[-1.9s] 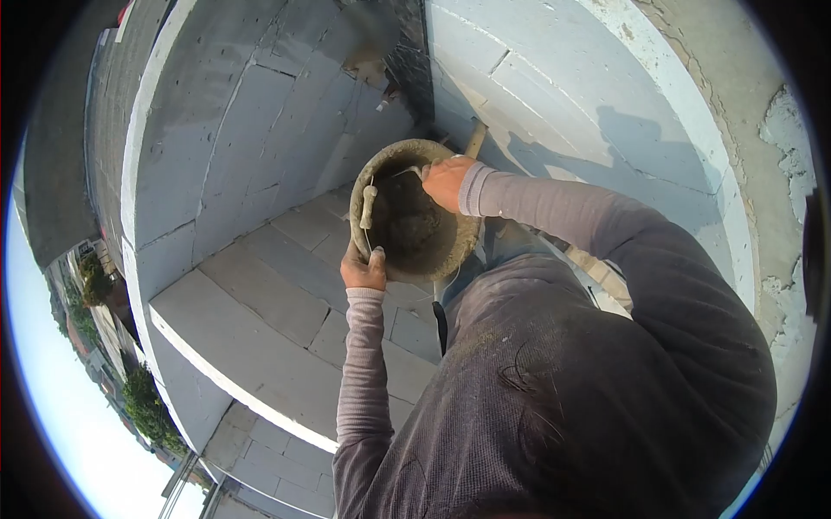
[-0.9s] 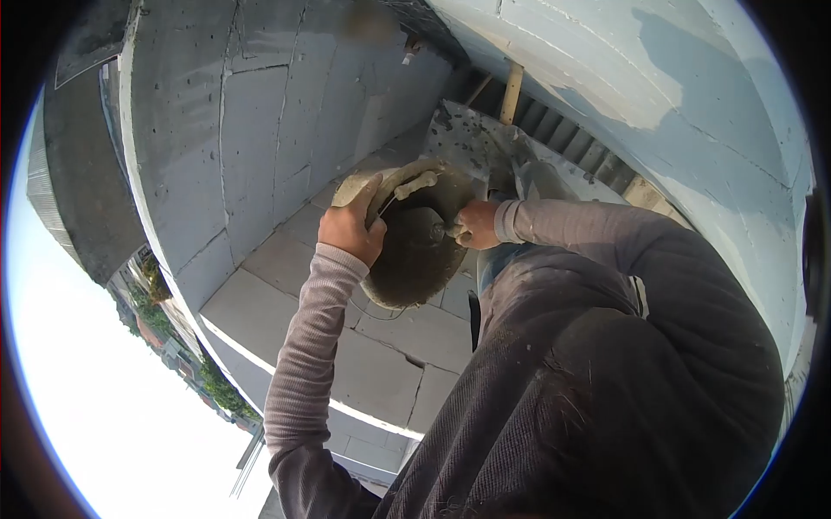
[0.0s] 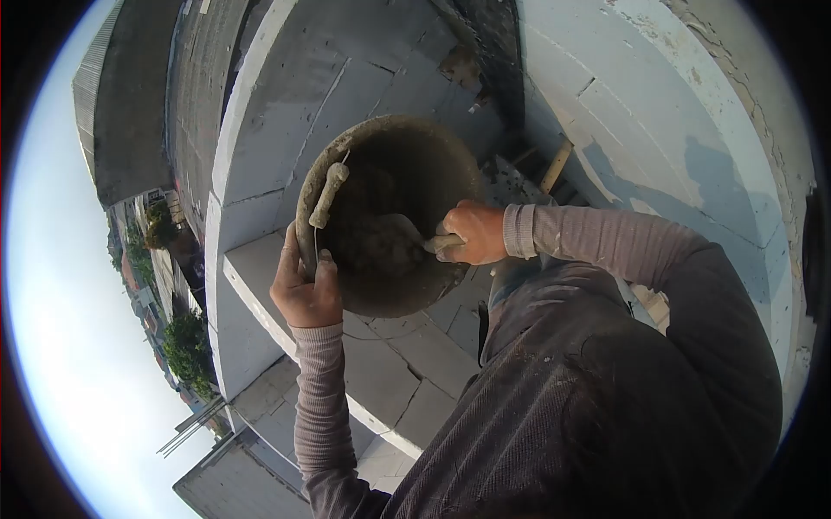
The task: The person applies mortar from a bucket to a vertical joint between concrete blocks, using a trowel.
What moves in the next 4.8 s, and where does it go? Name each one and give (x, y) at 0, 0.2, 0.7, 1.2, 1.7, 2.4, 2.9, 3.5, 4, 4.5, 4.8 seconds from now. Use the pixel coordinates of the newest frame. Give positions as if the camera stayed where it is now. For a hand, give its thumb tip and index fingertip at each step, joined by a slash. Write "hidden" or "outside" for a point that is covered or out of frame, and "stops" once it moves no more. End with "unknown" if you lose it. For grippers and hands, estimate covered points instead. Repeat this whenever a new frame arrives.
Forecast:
mortar-coated dark bucket: (388, 215) (406, 209) (420, 211) (417, 226) (403, 195) (408, 191) (447, 193) (470, 209) (504, 215) stops
wooden-handled trowel: (418, 243) (445, 226) (321, 96) hidden (441, 189) (416, 207) (492, 172) (505, 216) (525, 205) (514, 212) (517, 223)
left hand: (321, 253)/(293, 223) (353, 249)/(335, 227) (393, 257)/(377, 244) (392, 263)/(378, 252) (374, 239)/(359, 228) (353, 216)/(334, 194) (409, 226)/(395, 214) (450, 239)/(439, 232) (495, 238)/(485, 236) stops
right hand: (445, 252)/(452, 241) (473, 242)/(487, 241) (373, 93)/(395, 111) unknown

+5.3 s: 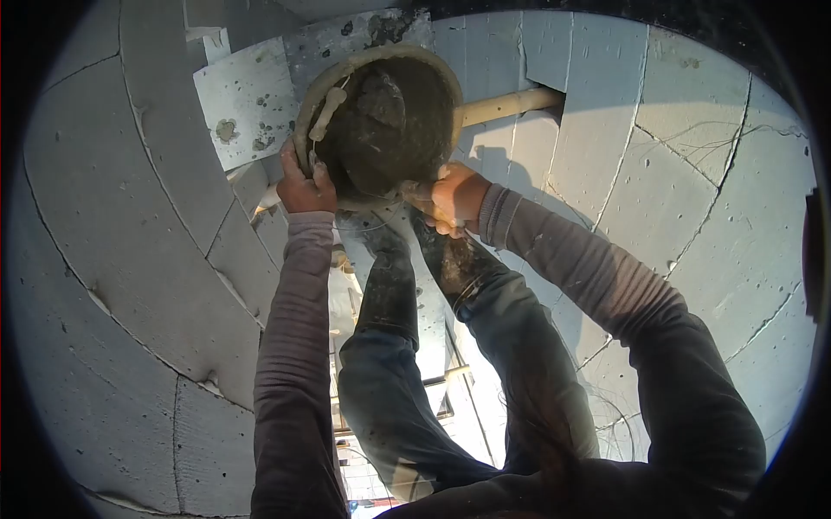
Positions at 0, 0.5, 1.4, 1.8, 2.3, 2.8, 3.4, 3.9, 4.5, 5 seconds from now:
mortar-coated dark bucket: (379, 126) (404, 114) (379, 90) (395, 85) (394, 89) (374, 104) (386, 142) hidden hidden hidden
wooden-handled trowel: (397, 186) (425, 178) (391, 61) (423, 48) (416, 85) (376, 138) (433, 245) hidden hidden hidden
left hand: (319, 161)/(297, 137) (339, 141)/(314, 111) (315, 62)/(306, 31) (342, 52)/(335, 23) (341, 55)/(343, 22) (317, 89)/(320, 59) (188, 236)/(148, 185) unknown
right hand: (409, 185)/(414, 191) (445, 192)/(444, 203) (436, 88)/(418, 59) (469, 89)/(458, 58) (446, 113)/(440, 106) (395, 161)/(397, 150) (501, 288)/(474, 264) unknown

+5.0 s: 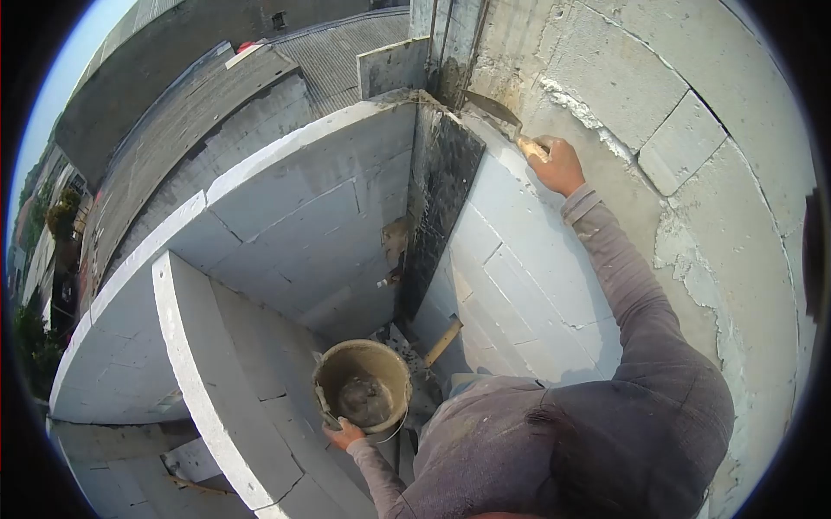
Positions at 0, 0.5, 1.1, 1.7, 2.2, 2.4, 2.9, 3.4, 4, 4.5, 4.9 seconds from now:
mortar-coated dark bucket: (362, 388) (372, 389) (365, 365) (374, 382) (374, 382) (374, 385) (366, 408) (385, 428) outside outside outside
wooden-handled trowel: (512, 126) (499, 105) (497, 108) (499, 109) (496, 119) (502, 124) (497, 166) (407, 364) (370, 370) (394, 429) (415, 426)
left hand: (340, 418)/(325, 419) (347, 416)/(333, 413) (339, 387)/(325, 382) (347, 410)/(334, 405) (347, 409)/(335, 405) (346, 411)/(334, 409) (349, 444)/(337, 445) (405, 460)/(405, 468) (551, 516)/(557, 515) (570, 509)/(579, 506) outside
right hand: (530, 154)/(532, 146) (518, 123)/(525, 117) (516, 130)/(518, 126) (518, 130)/(524, 124) (513, 135)/(517, 129) (513, 138)/(520, 132) (501, 209)/(511, 186) (414, 373)/(418, 374) (381, 371)/(386, 369) (408, 427)/(408, 421) (439, 414)/(433, 408)

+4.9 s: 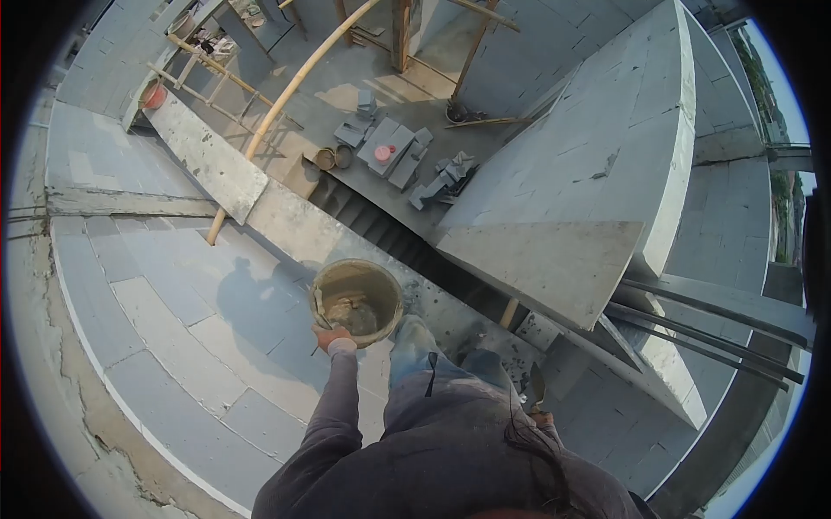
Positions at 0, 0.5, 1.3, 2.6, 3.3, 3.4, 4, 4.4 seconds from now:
mortar-coated dark bucket: (356, 302) (417, 101) (429, 90) stops
wooden-handled trowel: (538, 393) (538, 391) hidden hidden (447, 266) (437, 254) (333, 203) (273, 148)
left hand: (336, 324)/(319, 321) (397, 111)/(360, 93) outside (360, 401)/(362, 397) (275, 345)/(276, 341) (270, 344)/(271, 341) (231, 322)/(238, 321) (170, 266)/(174, 262)
right hand: (527, 416)/(529, 415) (521, 410)/(526, 411) (547, 374)/(546, 375) (519, 375)/(523, 366) (444, 282)/(449, 287) (436, 275)/(442, 278) (333, 226)/(345, 222) (273, 165)/(285, 162)

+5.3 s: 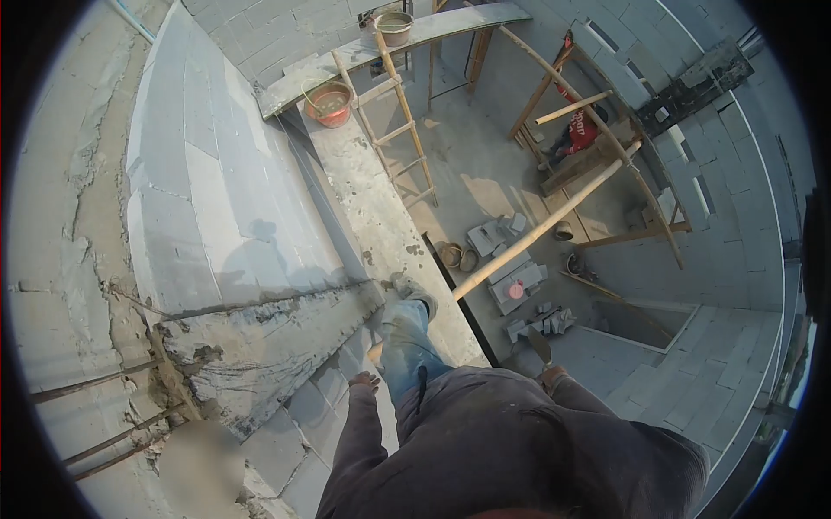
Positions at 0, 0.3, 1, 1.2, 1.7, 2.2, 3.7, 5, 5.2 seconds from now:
wooden-handled trowel: (543, 354) (519, 257) (431, 135) (414, 77) (378, 162) (311, 160) (340, 212) (364, 392) (370, 403)
orange bucket with yellow handle: (328, 104) (328, 104) (328, 104) (328, 104) (328, 104) (329, 107) (337, 62) (452, 220) (459, 228)
left hand: (373, 367)/(377, 358) (308, 267)/(309, 263) (268, 158)/(272, 158) (267, 102)/(270, 106) (304, 79)/(297, 87) (317, 85)/(304, 88) (342, 33)/(332, 37) (469, 202)/(458, 197) (480, 217)/(470, 211)
right hand: (538, 371)/(543, 376) (507, 285)/(510, 291) (418, 145)/(426, 150) (397, 93)/(406, 102) (344, 159)/(344, 167) (282, 157)/(278, 157) (323, 194)/(317, 200) (355, 375)/(346, 374) (357, 384)/(348, 384)

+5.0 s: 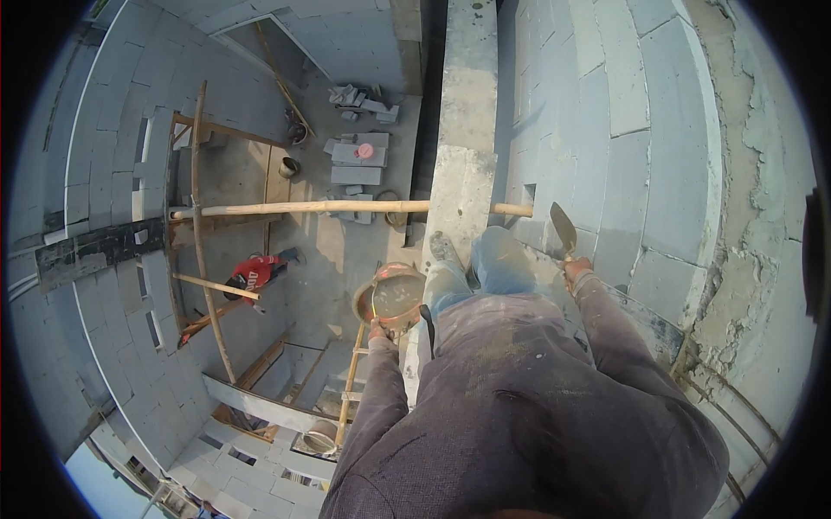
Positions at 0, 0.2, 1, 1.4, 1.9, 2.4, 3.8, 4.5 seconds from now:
wooden-handled trowel: (566, 241) (569, 230) (582, 151) (581, 114) (576, 22) outside outside outside
orange bucket with yellow handle: (392, 298) (392, 287) (403, 188) (418, 119) (428, 46) outside outside outside
left hand: (373, 314)/(379, 325) (372, 297)/(377, 309) (378, 197)/(383, 204) (402, 116)/(406, 119) (412, 39)/(416, 41) outside outside outside
right hand: (560, 262)/(565, 266) (566, 255)/(571, 260) (576, 171)/(581, 175) (575, 125)/(579, 131) (573, 29)/(579, 36) outside/(561, 2) outside outside

